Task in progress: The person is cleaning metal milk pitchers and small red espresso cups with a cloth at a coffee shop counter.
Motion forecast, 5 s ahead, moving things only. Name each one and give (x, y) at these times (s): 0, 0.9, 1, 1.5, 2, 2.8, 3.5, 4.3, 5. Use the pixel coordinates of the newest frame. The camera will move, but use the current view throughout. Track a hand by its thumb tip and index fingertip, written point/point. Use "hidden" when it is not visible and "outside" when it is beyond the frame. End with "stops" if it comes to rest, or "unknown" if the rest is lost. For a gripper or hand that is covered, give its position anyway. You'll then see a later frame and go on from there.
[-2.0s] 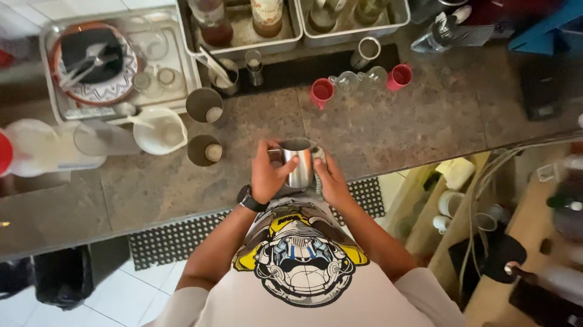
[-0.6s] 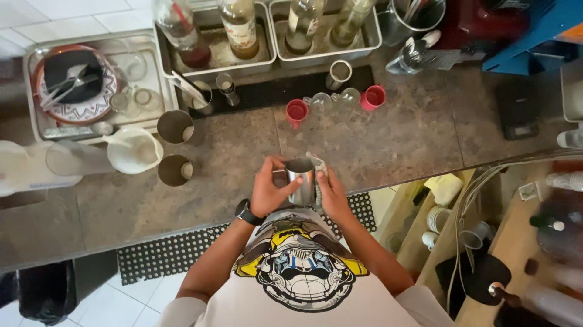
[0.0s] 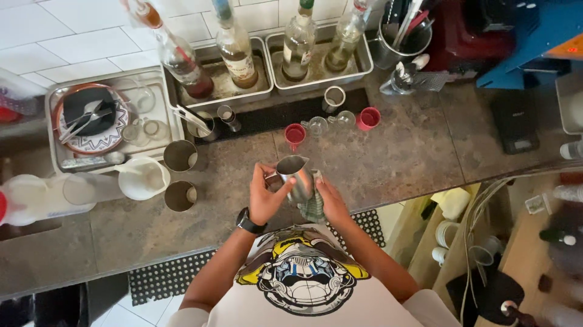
small steel milk pitcher: (295, 177) (290, 167) (292, 171) (292, 172) (295, 181) (297, 187) (299, 188) (307, 194) (295, 170)
green checked cloth: (312, 202) (312, 191) (315, 192) (315, 193) (316, 178) (316, 185) (315, 183) (319, 197) (311, 198)
left hand: (294, 178)/(275, 175) (289, 170)/(272, 146) (295, 172)/(282, 146) (294, 179)/(281, 155) (293, 175)/(287, 171) (301, 178)/(284, 167) (299, 177)/(288, 163) (306, 205)/(298, 183) (301, 180)/(281, 166)
right hand: (311, 177)/(312, 172) (301, 164)/(306, 157) (301, 164)/(306, 158) (308, 168)/(313, 158) (308, 189)/(310, 162) (308, 198)/(311, 167) (308, 194)/(305, 169) (329, 170)/(313, 168) (315, 170)/(319, 166)

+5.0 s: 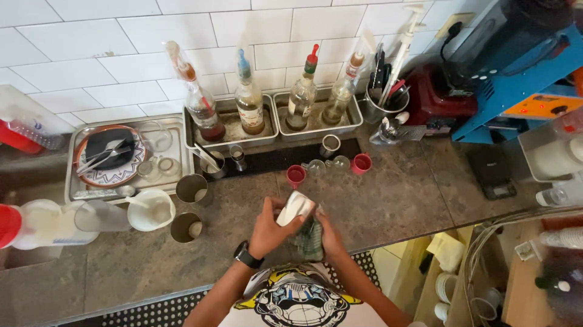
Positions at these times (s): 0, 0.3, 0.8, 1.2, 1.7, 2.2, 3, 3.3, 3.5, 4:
small steel milk pitcher: (295, 210) (291, 226) (289, 224) (285, 209) (290, 214) (290, 213) (280, 229) (271, 243) (273, 254) (264, 257)
green checked cloth: (310, 238) (314, 226) (312, 224) (310, 226) (311, 227) (309, 225) (301, 245) (296, 238) (290, 242) (265, 288)
left hand: (302, 216)/(282, 205) (299, 223)/(283, 192) (296, 218)/(283, 199) (295, 218)/(276, 183) (300, 226)/(287, 192) (302, 226)/(284, 194) (292, 245)/(273, 207) (281, 262)/(273, 225) (278, 265)/(268, 235) (265, 260)/(254, 244)
right hand: (314, 209)/(316, 209) (307, 218)/(306, 209) (307, 216)/(307, 208) (307, 212)/(308, 206) (310, 218)/(307, 207) (307, 215)/(307, 209) (297, 231)/(297, 226) (295, 238)/(297, 231) (287, 243)/(293, 235) (292, 253)/(264, 255)

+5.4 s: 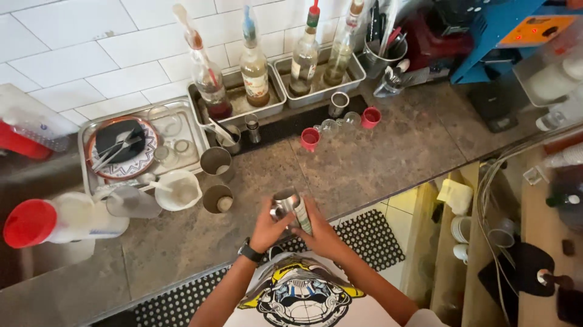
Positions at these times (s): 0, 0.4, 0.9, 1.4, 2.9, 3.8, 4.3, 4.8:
small steel milk pitcher: (286, 205) (286, 209) (291, 214) (264, 186) (255, 172) (256, 165) stops
green checked cloth: (302, 218) (297, 224) (303, 245) (319, 236) (370, 206) (350, 200) (355, 204) (393, 166)
left hand: (296, 215)/(283, 198) (295, 211)/(275, 196) (310, 234)/(288, 196) (284, 196)/(252, 180) (272, 186)/(242, 178) (339, 188)/(338, 192) (351, 185)/(343, 186) (318, 181)/(299, 164)
right hand: (290, 227)/(302, 193) (295, 216)/(299, 192) (293, 207)/(303, 216) (311, 223)/(320, 222) (376, 193)/(378, 196) (371, 178)/(354, 176) (371, 183)/(353, 192) (420, 148)/(397, 146)

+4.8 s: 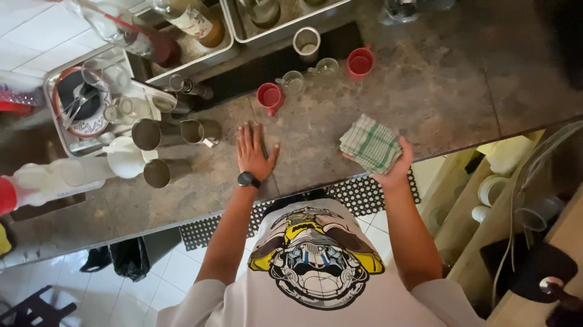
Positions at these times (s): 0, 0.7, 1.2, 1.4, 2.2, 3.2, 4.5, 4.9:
green checked cloth: (371, 144) (362, 147) (308, 142) (313, 133) stops
left hand: (279, 146)/(257, 125) (280, 148)/(254, 123) (282, 148)/(260, 120) (281, 145)/(260, 119) (283, 141)/(270, 119) (300, 154)/(286, 132) (287, 149)/(270, 129) (272, 154)/(258, 134)
right hand: (406, 133)/(381, 120) (381, 135)/(371, 133) (308, 145)/(323, 119) (311, 145)/(330, 120) (336, 135)/(353, 117) (347, 136)/(353, 112) (338, 138)/(346, 113) (316, 146)/(320, 122)

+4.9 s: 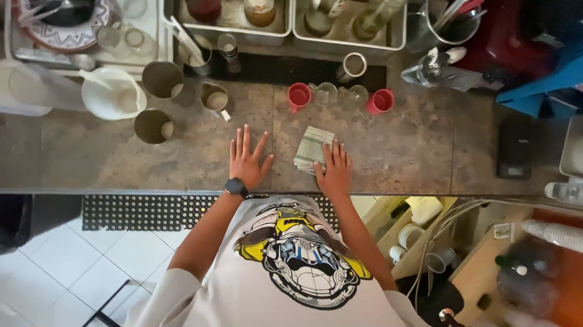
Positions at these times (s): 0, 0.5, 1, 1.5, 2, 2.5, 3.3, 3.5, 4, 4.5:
left hand: (273, 157)/(267, 134) (258, 157)/(251, 133) (253, 160)/(254, 138) (252, 162)/(254, 140) (254, 162)/(252, 142) (253, 163)/(251, 141) (254, 165)/(254, 141) (253, 164)/(253, 140) (253, 164)/(252, 143) (254, 168)/(258, 146)
right hand: (315, 163)/(325, 143) (314, 157)/(332, 137) (267, 167)/(278, 146) (262, 169)/(272, 148) (265, 167)/(270, 149) (263, 167)/(269, 148) (263, 170)/(266, 151) stops

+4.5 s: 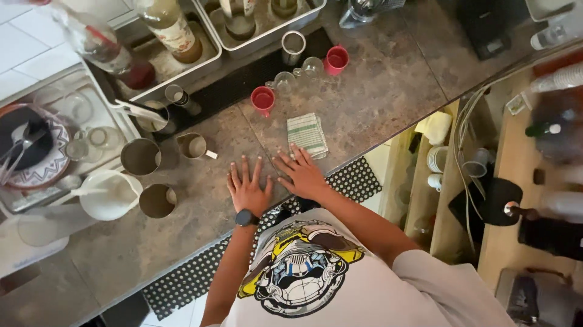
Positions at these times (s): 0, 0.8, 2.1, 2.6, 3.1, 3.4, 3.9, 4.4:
green checked cloth: (307, 136) (307, 139) (355, 103) stops
small clear glass cup: (285, 84) (285, 84) (285, 84) (285, 84) (293, 85) (294, 86) (305, 84) (320, 80)
small clear glass cup: (312, 68) (312, 68) (312, 68) (315, 74) (320, 77) (320, 77) (320, 77) (335, 77)
left hand: (269, 179)/(261, 158) (282, 142)/(279, 145) (320, 60)/(308, 45) (316, 97)/(310, 71) (297, 98)/(287, 66) (298, 101)/(292, 73) (310, 97)/(301, 72) (322, 93)/(314, 68)
right hand: (278, 178)/(273, 160) (305, 151)/(300, 131) (354, 109)/(355, 91) (349, 114)/(354, 90) stops

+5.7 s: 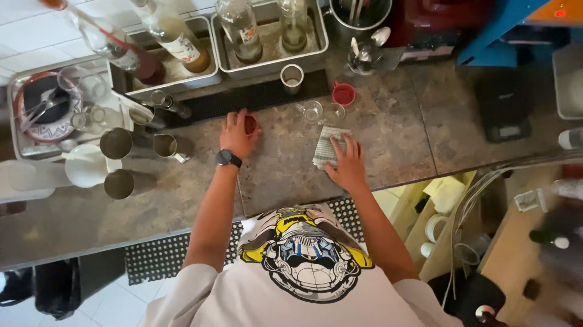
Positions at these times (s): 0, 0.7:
green checked cloth: (332, 147) (300, 178)
red espresso cup: (248, 125) (260, 174)
left hand: (259, 134)/(244, 111) (262, 171)/(263, 160)
right hand: (325, 163)/(330, 137) (296, 179)/(307, 166)

